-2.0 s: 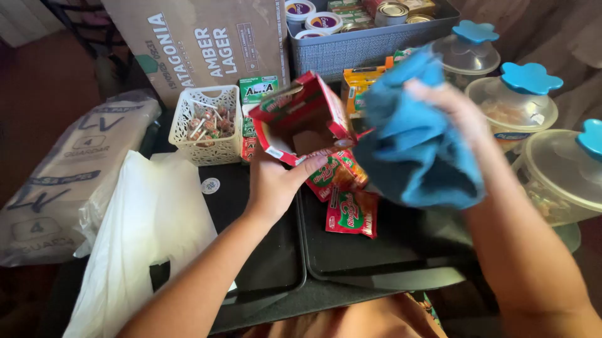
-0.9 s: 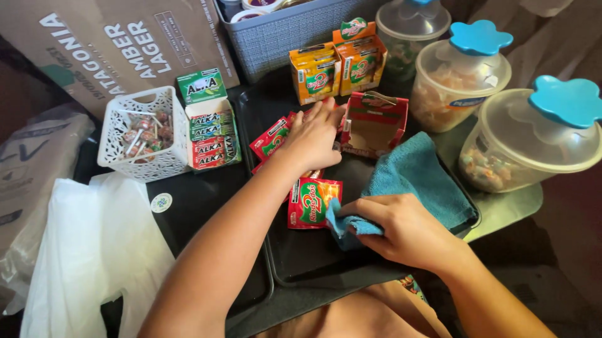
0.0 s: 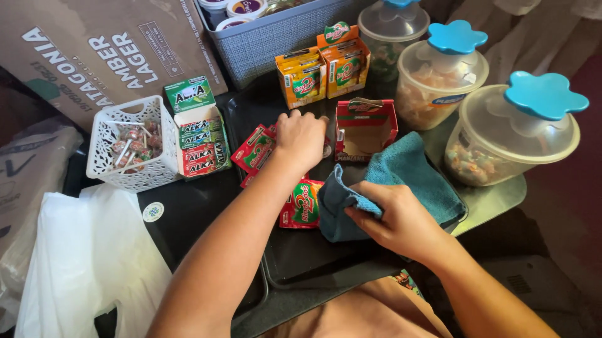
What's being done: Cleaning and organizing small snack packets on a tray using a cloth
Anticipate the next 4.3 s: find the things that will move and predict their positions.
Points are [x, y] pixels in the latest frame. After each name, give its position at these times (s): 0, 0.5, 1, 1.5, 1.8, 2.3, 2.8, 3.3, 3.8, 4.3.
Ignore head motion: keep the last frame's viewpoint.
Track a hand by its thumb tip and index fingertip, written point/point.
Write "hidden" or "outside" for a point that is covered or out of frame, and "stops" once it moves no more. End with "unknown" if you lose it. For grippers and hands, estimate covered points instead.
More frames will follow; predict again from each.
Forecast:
blue cleaning cloth: [400, 188] [370, 187] [376, 202] [376, 216] [367, 224] [364, 211] [352, 193] [372, 232] [338, 212] [350, 213]
red snack packet: [323, 143] [293, 98] [332, 186] [357, 197] [342, 195] [332, 183] [364, 226] [343, 206] [347, 84] [381, 113]
left hand: [320, 136]/[323, 129] [286, 92]/[283, 94] [352, 201]/[331, 152] [377, 229]/[362, 164] [343, 190]/[334, 162] [379, 233]/[381, 180] [358, 224]/[373, 195] [369, 208]/[338, 152] [348, 84]/[337, 81] [371, 116]/[378, 87]
right hand: [352, 211]/[346, 199] [369, 179]/[373, 180] [379, 191]/[333, 179] [393, 186]/[343, 172] [395, 182]/[346, 182] [399, 179]/[355, 174] [396, 187]/[361, 185] [367, 216]/[337, 189] [337, 232]/[323, 213] [330, 229]/[309, 208]

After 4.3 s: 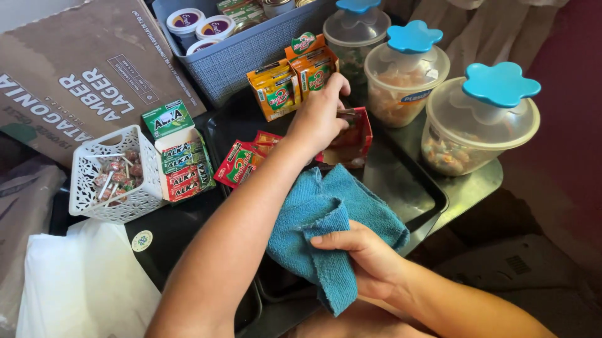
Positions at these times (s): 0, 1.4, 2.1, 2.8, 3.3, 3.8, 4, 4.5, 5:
blue cleaning cloth: [329, 225] [339, 228] [314, 209] [309, 200] [317, 210] [335, 233] [335, 233] [322, 224] [329, 221]
red snack packet: [348, 122] [337, 131] [337, 131] [337, 131] [337, 131] [337, 131] [337, 131] [337, 131] hidden
red snack packet: hidden [283, 206] [335, 246] [340, 251] [340, 244] [315, 228] [303, 219] [293, 110] [349, 123]
left hand: [343, 124]/[345, 96] [292, 215]/[289, 223] [363, 274]/[352, 208] [358, 272]/[349, 201] [336, 246]/[337, 218] [336, 257]/[334, 207] [316, 247]/[321, 190] [283, 111]/[285, 106] [343, 124]/[341, 109]
right hand: [310, 245]/[289, 225] [349, 192]/[310, 202] [370, 190]/[330, 200] [368, 190]/[329, 192] [367, 191]/[331, 206] [375, 185]/[320, 192] [354, 188]/[318, 190] [336, 203]/[300, 208] [337, 200]/[301, 206]

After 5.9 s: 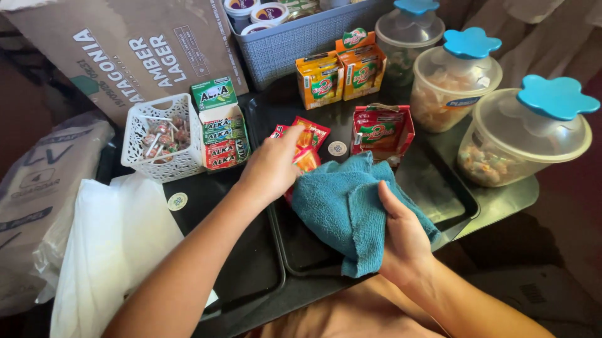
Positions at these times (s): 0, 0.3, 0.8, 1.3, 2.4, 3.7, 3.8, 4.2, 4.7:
blue cleaning cloth: [350, 208] [373, 223] [356, 200] [378, 224] [348, 194] [361, 208] [362, 208] [355, 208] [350, 209]
red snack packet: [301, 165] [386, 195] [372, 193] [378, 194] [386, 209] [396, 103] [394, 112] [383, 130] [383, 130]
red snack packet: [278, 152] [278, 152] [278, 152] [278, 152] [278, 152] [278, 152] [278, 152] [278, 152] [296, 161]
left hand: [294, 165]/[303, 133] [364, 210]/[373, 196] [391, 229]/[381, 175] [363, 196]/[375, 160] [388, 229]/[393, 183] [387, 97]/[378, 95] [385, 108]/[379, 104] [319, 132]/[325, 112] [284, 161]/[298, 134]
right hand: [381, 184]/[343, 184] [396, 183]/[364, 181] [428, 183]/[359, 176] [428, 183]/[369, 167] [432, 180]/[371, 169] [360, 215]/[345, 197] [360, 215]/[345, 197] [374, 192]/[342, 190] [385, 187]/[345, 187]

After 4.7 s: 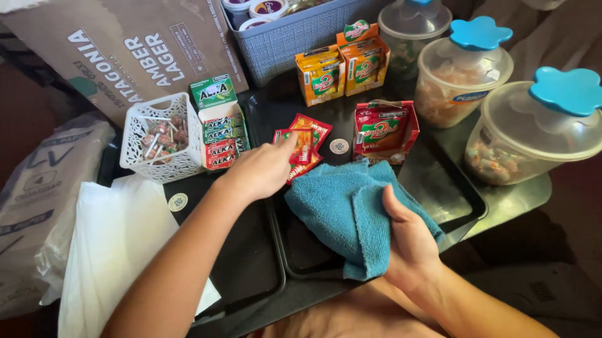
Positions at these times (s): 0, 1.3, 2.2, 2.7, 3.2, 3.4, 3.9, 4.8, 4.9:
blue cleaning cloth: [350, 211] [375, 219] [377, 234] [365, 229] [355, 217] [359, 219] [361, 217] [349, 211] [352, 211]
red snack packet: [293, 161] [391, 200] [359, 196] [347, 183] [410, 84] [404, 97] [391, 130] [378, 132] [378, 132]
red snack packet: [295, 143] [295, 143] [295, 143] [295, 143] [295, 143] [295, 143] [295, 143] [306, 155] [309, 131]
left hand: [282, 161]/[297, 133] [380, 214]/[390, 167] [364, 184]/[370, 157] [364, 166]/[337, 149] [409, 73]/[397, 69] [405, 87]/[393, 81] [389, 112]/[393, 83] [303, 146]/[303, 119] [313, 148]/[319, 113]
right hand: [386, 188]/[345, 188] [414, 181]/[373, 166] [403, 184]/[359, 182] [354, 227]/[336, 203] [357, 226]/[337, 207] [360, 227]/[335, 203] [365, 218]/[338, 190] [383, 185]/[351, 179] [391, 181]/[362, 170]

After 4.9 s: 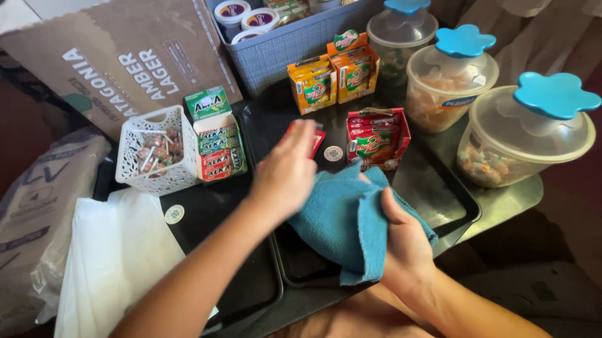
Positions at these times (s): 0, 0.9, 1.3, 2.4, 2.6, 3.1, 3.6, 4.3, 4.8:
blue cleaning cloth: [348, 221] [362, 242] [329, 197] [376, 243] [363, 252] [344, 235] [347, 233] [345, 229] [346, 224]
red snack packet: [303, 143] [360, 194] [381, 216] [361, 200] [357, 187] [385, 105] [372, 144] stops
red snack packet: [316, 140] [316, 140] [316, 140] [316, 140] [316, 140] [316, 140] [309, 138] [302, 136] [308, 125]
left hand: [308, 158]/[313, 124] [359, 193]/[354, 164] [397, 249]/[391, 192] [363, 199]/[338, 152] [364, 191]/[332, 159] [382, 99]/[371, 96] [357, 114]/[351, 95] [316, 143]/[318, 144] [312, 139]/[311, 138]
right hand: [385, 190]/[356, 179] [392, 192]/[353, 185] [389, 188]/[350, 182] [374, 191]/[330, 187] [375, 201]/[336, 199] [351, 229]/[325, 205] [361, 214]/[327, 200] [364, 202]/[329, 193] [384, 191]/[352, 173]

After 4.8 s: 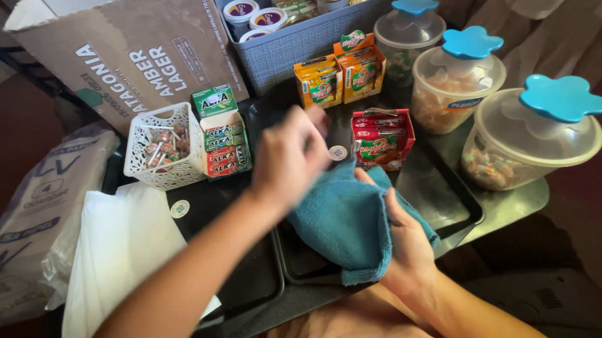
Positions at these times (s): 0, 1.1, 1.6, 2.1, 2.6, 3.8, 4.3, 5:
blue cleaning cloth: [350, 221] [335, 195] [333, 196] [333, 197] [373, 236] [357, 225] stops
red snack packet: [315, 122] hidden [370, 218] [373, 222] [351, 203] [390, 134] [390, 139] [394, 142]
left hand: [319, 137]/[318, 136] [371, 237]/[386, 214] [392, 262]/[401, 202] [382, 257]/[384, 198] [355, 194]/[340, 145] [379, 128]/[387, 114] [371, 123]/[375, 125] [364, 135]/[388, 122]
right hand: [388, 189]/[357, 171] [375, 190]/[340, 182] [388, 203]/[365, 197] [381, 215]/[359, 208] [351, 209]/[328, 199] [355, 222]/[322, 198] [355, 224]/[329, 203] [352, 222]/[333, 211]

